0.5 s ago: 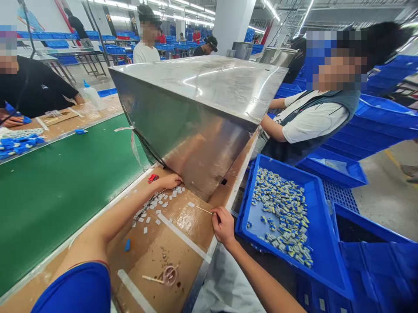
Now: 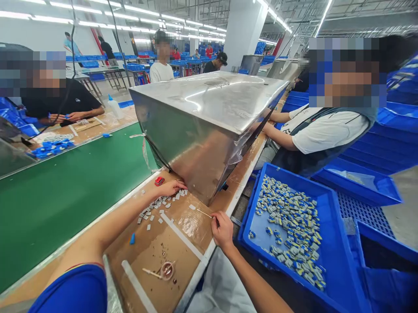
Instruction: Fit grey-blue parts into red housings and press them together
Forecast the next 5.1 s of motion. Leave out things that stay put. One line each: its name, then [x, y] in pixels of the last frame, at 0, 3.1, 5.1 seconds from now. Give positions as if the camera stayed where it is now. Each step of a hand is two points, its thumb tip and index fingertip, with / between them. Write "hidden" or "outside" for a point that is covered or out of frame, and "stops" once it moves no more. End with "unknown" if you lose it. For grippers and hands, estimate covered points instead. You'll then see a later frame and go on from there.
left hand: [180, 188]/[189, 191] [189, 185]/[190, 184] unknown

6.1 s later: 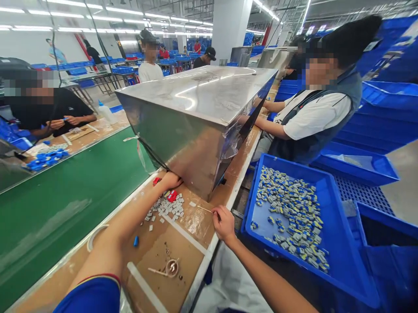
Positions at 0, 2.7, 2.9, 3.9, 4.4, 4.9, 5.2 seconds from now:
left hand: [184, 181]/[183, 178] [188, 181]/[186, 175] [185, 185]/[182, 180] [194, 181]/[198, 180] unknown

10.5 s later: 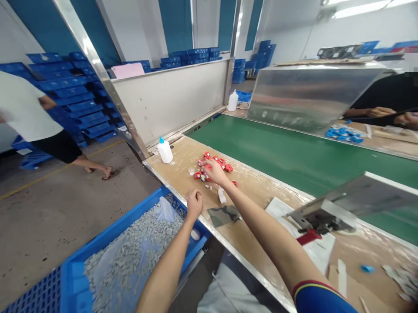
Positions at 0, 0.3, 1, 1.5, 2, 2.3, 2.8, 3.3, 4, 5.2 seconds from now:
metal toggle press with red handle: [323, 219] [323, 219] [323, 219] [323, 219] [323, 219] [323, 219] [323, 219] [329, 216] [292, 179] [296, 168]
white paper scrap: [221, 196] [221, 196] [222, 193] [227, 189] stops
left hand: [198, 195]/[202, 194] [207, 193]/[209, 185] [219, 188]/[222, 187] [225, 188]/[225, 188] [240, 197]/[235, 194] [313, 229]/[291, 199] [416, 203]/[371, 153] outside/[371, 183] [341, 136]/[314, 143] [345, 223]/[346, 227]
right hand: [203, 169]/[198, 170] outside/[247, 312] unknown

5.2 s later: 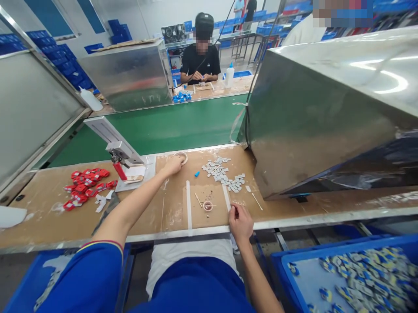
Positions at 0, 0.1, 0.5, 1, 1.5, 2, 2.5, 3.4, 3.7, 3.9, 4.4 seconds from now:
white tape roll: [181, 158] [187, 151] [219, 150] [216, 156] [218, 161] [236, 187] [222, 172] [172, 165] stops
left hand: [182, 163]/[185, 164] [186, 157]/[189, 159] [218, 154]/[217, 152] [211, 156]/[215, 160] [213, 161]/[215, 166] [231, 188]/[229, 190] [219, 176]/[218, 178] [179, 169]/[181, 168] [199, 174]/[202, 172] [212, 170]/[211, 169] [221, 164]/[217, 164]

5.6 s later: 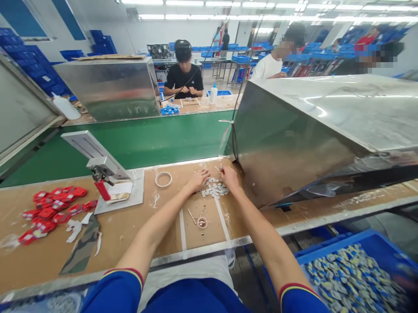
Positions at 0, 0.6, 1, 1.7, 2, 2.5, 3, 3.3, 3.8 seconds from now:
pile of small grey parts: [214, 187] [210, 187] [205, 184] [195, 186] [182, 195] [155, 215] [143, 224] [135, 222] [137, 230]
left hand: [208, 178]/[210, 174] [211, 185]/[211, 174] [206, 178]/[209, 172] [194, 179]/[198, 174] [181, 191]/[182, 183] [158, 213]/[155, 205] [145, 226]/[145, 215] [139, 228]/[136, 214] [152, 232]/[143, 207]
right hand: [223, 171]/[220, 172] [209, 196]/[216, 178] [202, 193]/[205, 172] [191, 191]/[190, 172] [180, 201]/[174, 184] [157, 221]/[144, 209] [148, 226]/[139, 216] [139, 221]/[138, 209] [140, 220]/[138, 213]

